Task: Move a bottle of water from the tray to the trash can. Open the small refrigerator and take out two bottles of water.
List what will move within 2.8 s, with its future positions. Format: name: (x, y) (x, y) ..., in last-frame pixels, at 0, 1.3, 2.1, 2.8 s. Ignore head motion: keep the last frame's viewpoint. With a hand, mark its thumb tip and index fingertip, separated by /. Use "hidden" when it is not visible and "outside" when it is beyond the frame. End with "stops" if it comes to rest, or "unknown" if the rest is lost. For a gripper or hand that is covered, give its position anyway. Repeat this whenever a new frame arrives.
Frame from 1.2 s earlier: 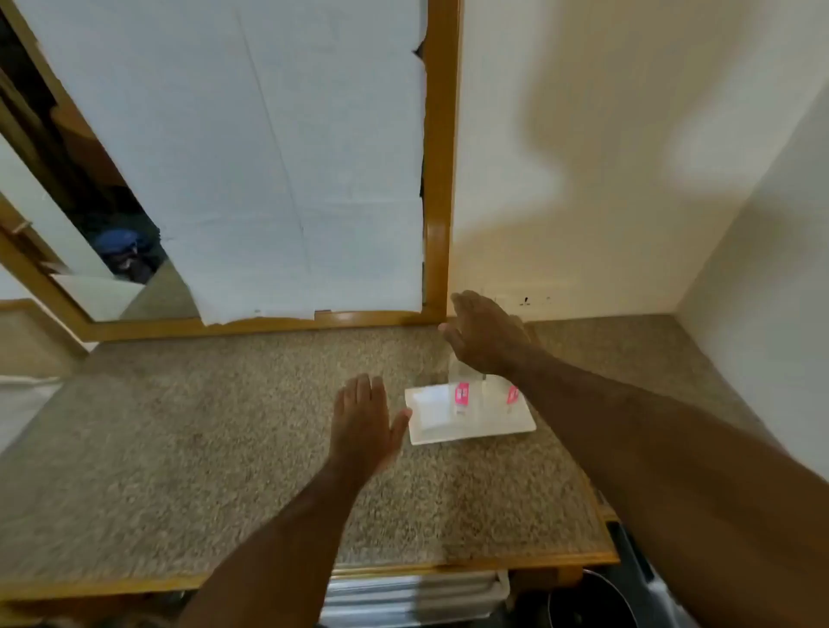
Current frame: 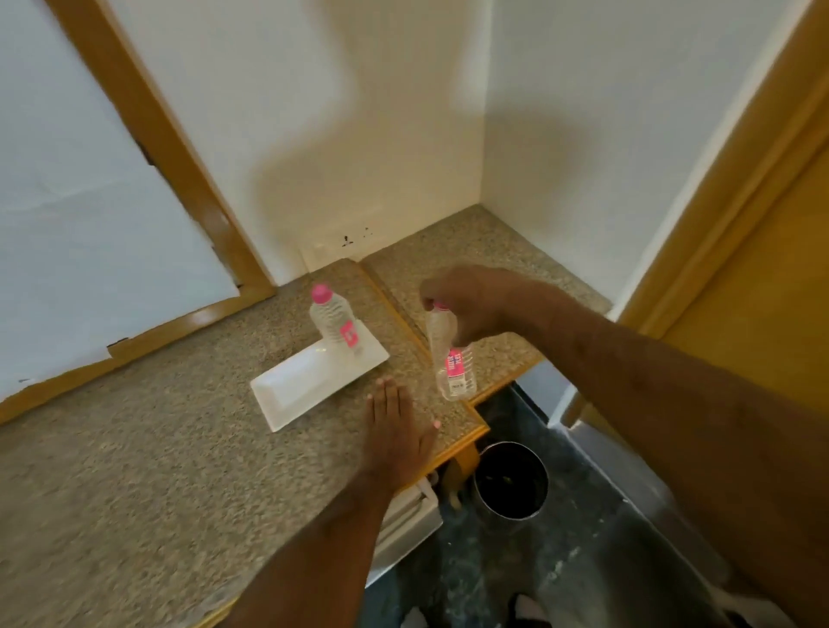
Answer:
clear water bottle with pink cap and label: (451, 356) hidden (469, 495) (469, 495)
white mini refrigerator door: (407, 531) (407, 531) (357, 569) (364, 564)
left hand: (435, 422)/(400, 389) (322, 528)/(290, 504) outside/(259, 608) outside/(266, 619)
right hand: (458, 348)/(434, 310) (464, 455)/(479, 443) (336, 599)/(338, 575) (329, 595)/(334, 571)

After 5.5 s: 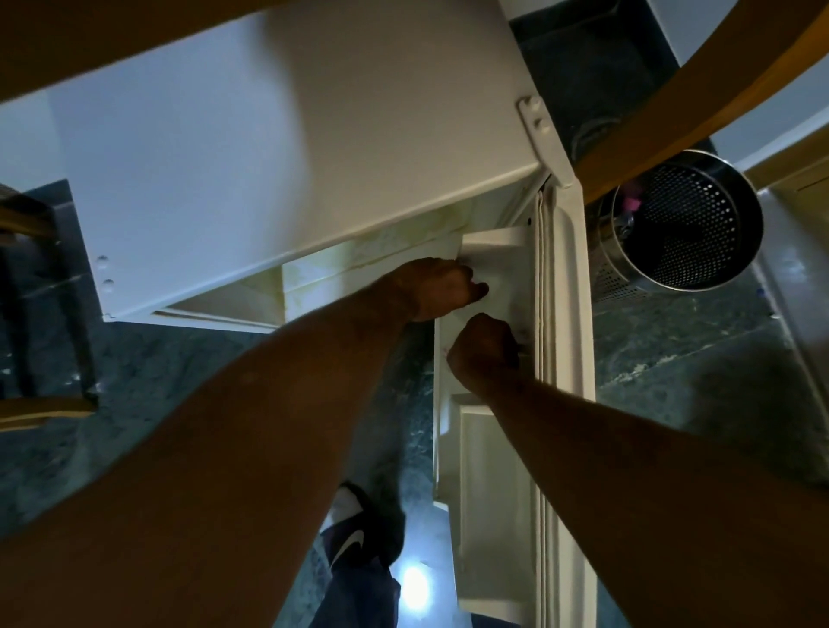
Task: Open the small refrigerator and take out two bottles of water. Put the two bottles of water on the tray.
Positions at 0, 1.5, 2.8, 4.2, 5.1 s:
left hand: (469, 295)/(471, 275) (561, 605)/(564, 481) unknown
right hand: (462, 344)/(467, 343) outside/(796, 615) unknown

